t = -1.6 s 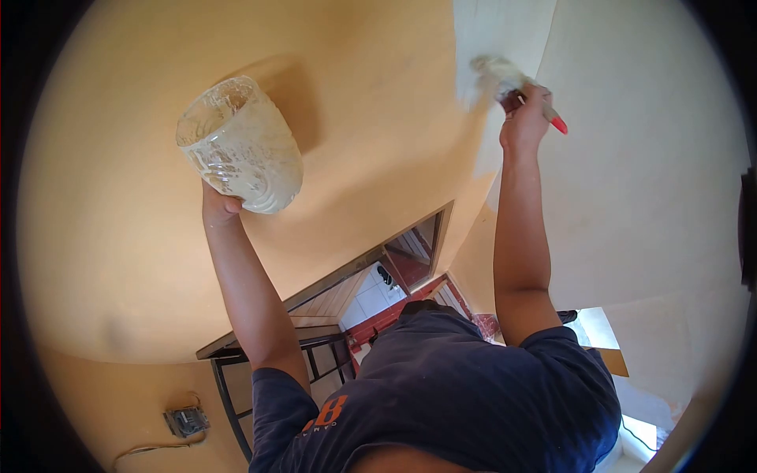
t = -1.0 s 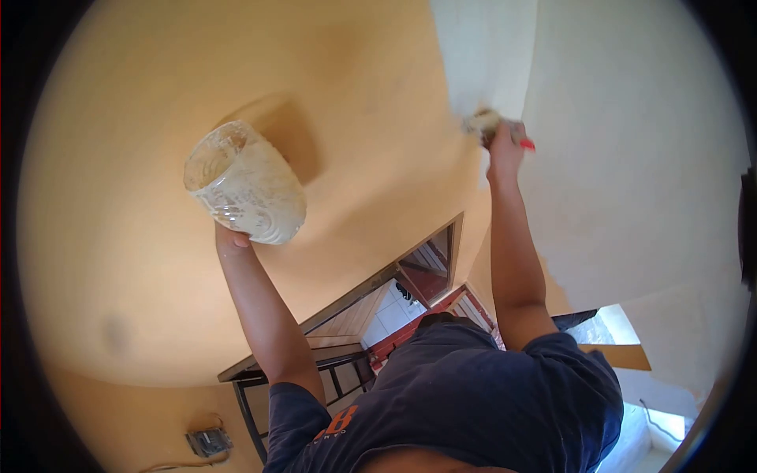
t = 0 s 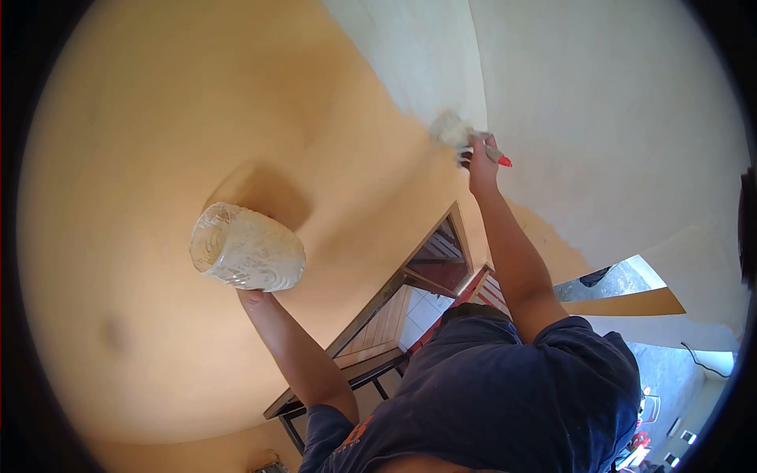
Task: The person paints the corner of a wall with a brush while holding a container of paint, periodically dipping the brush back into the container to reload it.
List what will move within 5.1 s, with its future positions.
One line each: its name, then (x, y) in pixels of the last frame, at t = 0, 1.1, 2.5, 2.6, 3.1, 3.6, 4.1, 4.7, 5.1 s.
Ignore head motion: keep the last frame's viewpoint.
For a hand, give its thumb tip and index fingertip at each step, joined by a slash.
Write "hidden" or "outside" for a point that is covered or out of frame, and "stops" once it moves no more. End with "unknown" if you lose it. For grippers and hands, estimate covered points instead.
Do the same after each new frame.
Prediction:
clear plastic paint container: (246, 247) (259, 252) (272, 243) (271, 244) (268, 247) stops
paintbrush with red-tipped handle: (470, 141) (469, 148) (442, 16) outside (435, 68) (445, 85) (447, 104) (481, 186) (493, 217)
left hand: (258, 296)/(222, 220) (275, 311)/(239, 224) (286, 287)/(260, 218) (285, 286)/(259, 218) (283, 292)/(256, 219) (277, 306)/(241, 222) (278, 307)/(242, 221) (278, 309)/(243, 222) (276, 315)/(245, 224)
right hand: (474, 139)/(476, 135) (470, 140)/(471, 146) (442, 1)/(449, 14) outside (430, 60)/(441, 71) (444, 85)/(451, 91) (440, 98)/(444, 105) (478, 177)/(482, 181) (487, 200)/(498, 212)

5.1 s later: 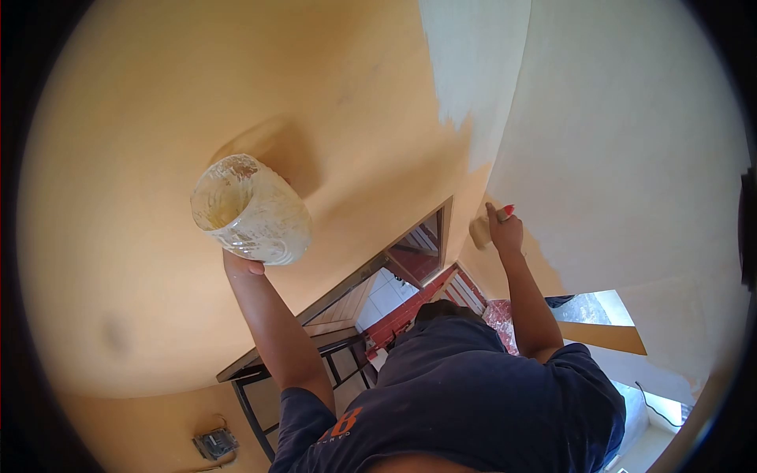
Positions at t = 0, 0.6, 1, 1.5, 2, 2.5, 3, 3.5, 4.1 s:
paintbrush with red-tipped handle: (491, 225) (489, 146) (478, 168) (478, 137) (500, 121) (485, 154) (483, 165) (504, 145) (489, 149)
right hand: (490, 206)/(497, 221) (501, 150)/(499, 151) (482, 158)/(479, 160) (493, 138)/(489, 138) (506, 115)/(501, 118) (492, 147)/(489, 152) (491, 164)/(489, 165) (511, 146)/(507, 144) (497, 152)/(495, 152)

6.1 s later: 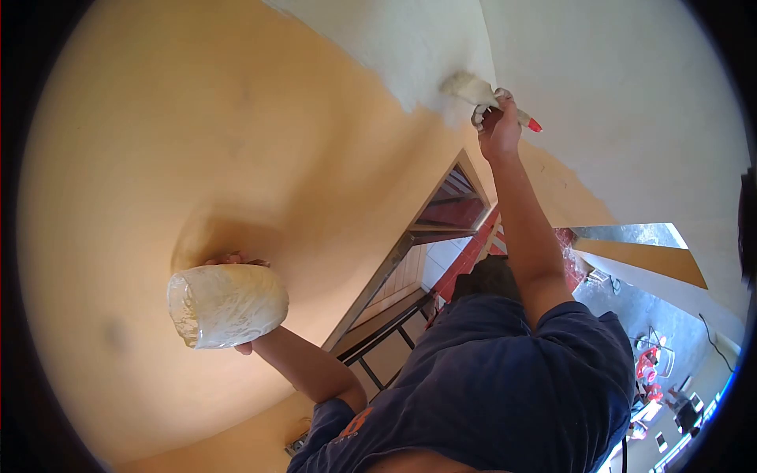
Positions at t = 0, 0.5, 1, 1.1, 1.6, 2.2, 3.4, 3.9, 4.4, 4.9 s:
clear plastic paint container: (227, 305) (227, 303) (229, 300) (230, 299) (232, 296) (235, 291) (236, 291) (237, 293) (237, 305) (236, 300)
paintbrush with red-tipped handle: (491, 101) (472, 119) (471, 146) (475, 151) (450, 124) (453, 112) (481, 157) (460, 143) (467, 142) (469, 130)
left hand: (254, 357)/(207, 267) (255, 359)/(202, 269) (252, 350)/(203, 264) (254, 350)/(203, 265) (243, 346)/(206, 270) (243, 346)/(203, 265) (261, 344)/(209, 263) (255, 342)/(210, 263) (251, 356)/(213, 268) (230, 344)/(211, 270)
right hand: (502, 95)/(495, 96) (476, 113)/(472, 116) (473, 141)/(469, 143) (474, 140)/(470, 143) (460, 123)/(455, 123) (464, 111)/(457, 109) (481, 149)/(484, 151) (462, 143)/(465, 138) (477, 146)/(475, 138) (478, 132)/(475, 124)

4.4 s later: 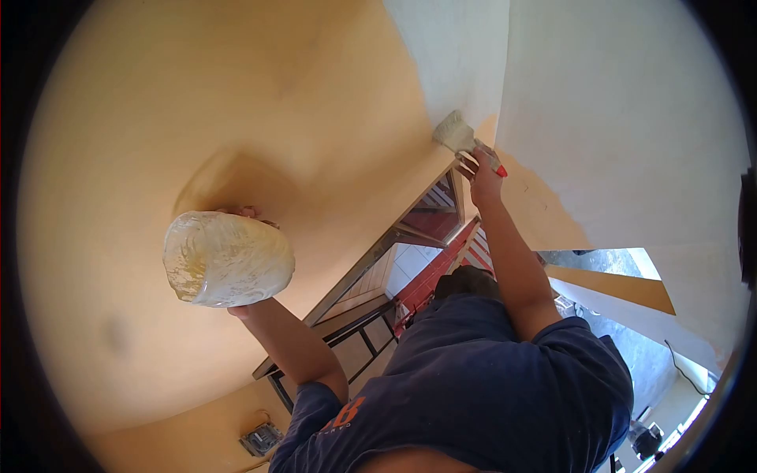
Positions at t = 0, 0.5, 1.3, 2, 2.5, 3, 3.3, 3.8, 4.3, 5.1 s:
clear plastic paint container: (228, 259) (228, 252) (228, 245) (227, 249) (228, 246) hidden hidden hidden (226, 244) (243, 225)
paintbrush with red-tipped handle: (471, 144) (477, 133) (476, 132) (475, 118) (488, 131) (491, 154) (497, 122) (484, 116) (488, 138) (477, 156)
left hand: (234, 320)/(209, 213) (212, 304)/(207, 213) (216, 305)/(205, 206) (245, 308)/(201, 208) (241, 302)/(206, 206) unknown
right hand: (479, 149)/(478, 142) (485, 135)/(482, 128) (484, 138)/(483, 132) (489, 127)/(487, 121) (497, 134)/(495, 127) (493, 151)/(493, 147) (506, 130)/(500, 122) (490, 114)/(490, 111) (496, 133)/(494, 130) (479, 153)/(480, 150)

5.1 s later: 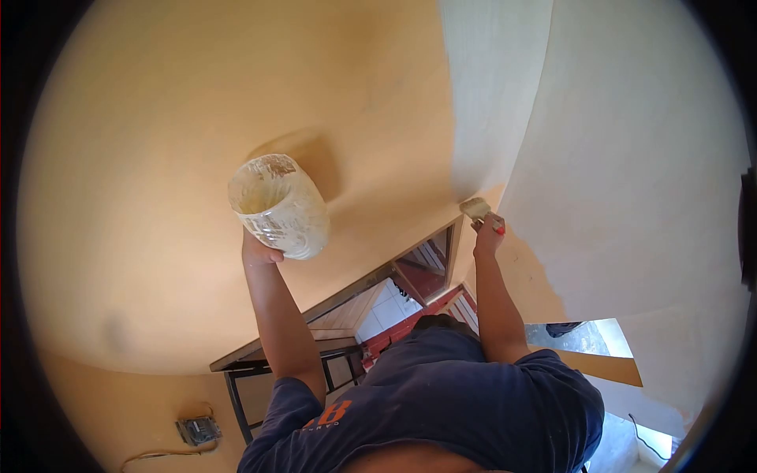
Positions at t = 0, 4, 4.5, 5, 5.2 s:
paintbrush with red-tipped handle: (483, 215) (537, 19) (514, 135) (484, 182) (482, 213)
right hand: (485, 213)/(487, 211) (547, 28)/(545, 26) (523, 134)/(524, 133) (490, 184)/(495, 182) (486, 207)/(488, 208)

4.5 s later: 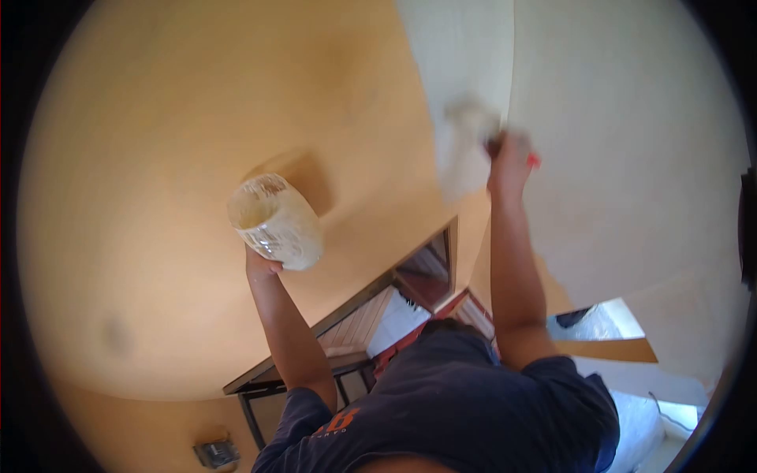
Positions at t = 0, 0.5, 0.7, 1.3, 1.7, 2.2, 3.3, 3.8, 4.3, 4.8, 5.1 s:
clear plastic paint container: hidden (277, 228) (281, 230) (278, 230) (285, 228) (310, 248) (287, 289) (295, 296) (300, 298) (298, 290) (296, 289)
paintbrush with red-tipped handle: (494, 134) (473, 183) (475, 214) outside (479, 211) (441, 212) (326, 197) (276, 269) (295, 292) (293, 281) (281, 262)
right hand: (503, 131)/(504, 130) (478, 185)/(483, 182) (478, 208)/(480, 208) outside (485, 200)/(488, 200) (446, 206)/(448, 207) (343, 187)/(334, 176) (290, 265)/(272, 266) (299, 289)/(284, 296) (298, 281)/(284, 287) (291, 263)/(274, 262)

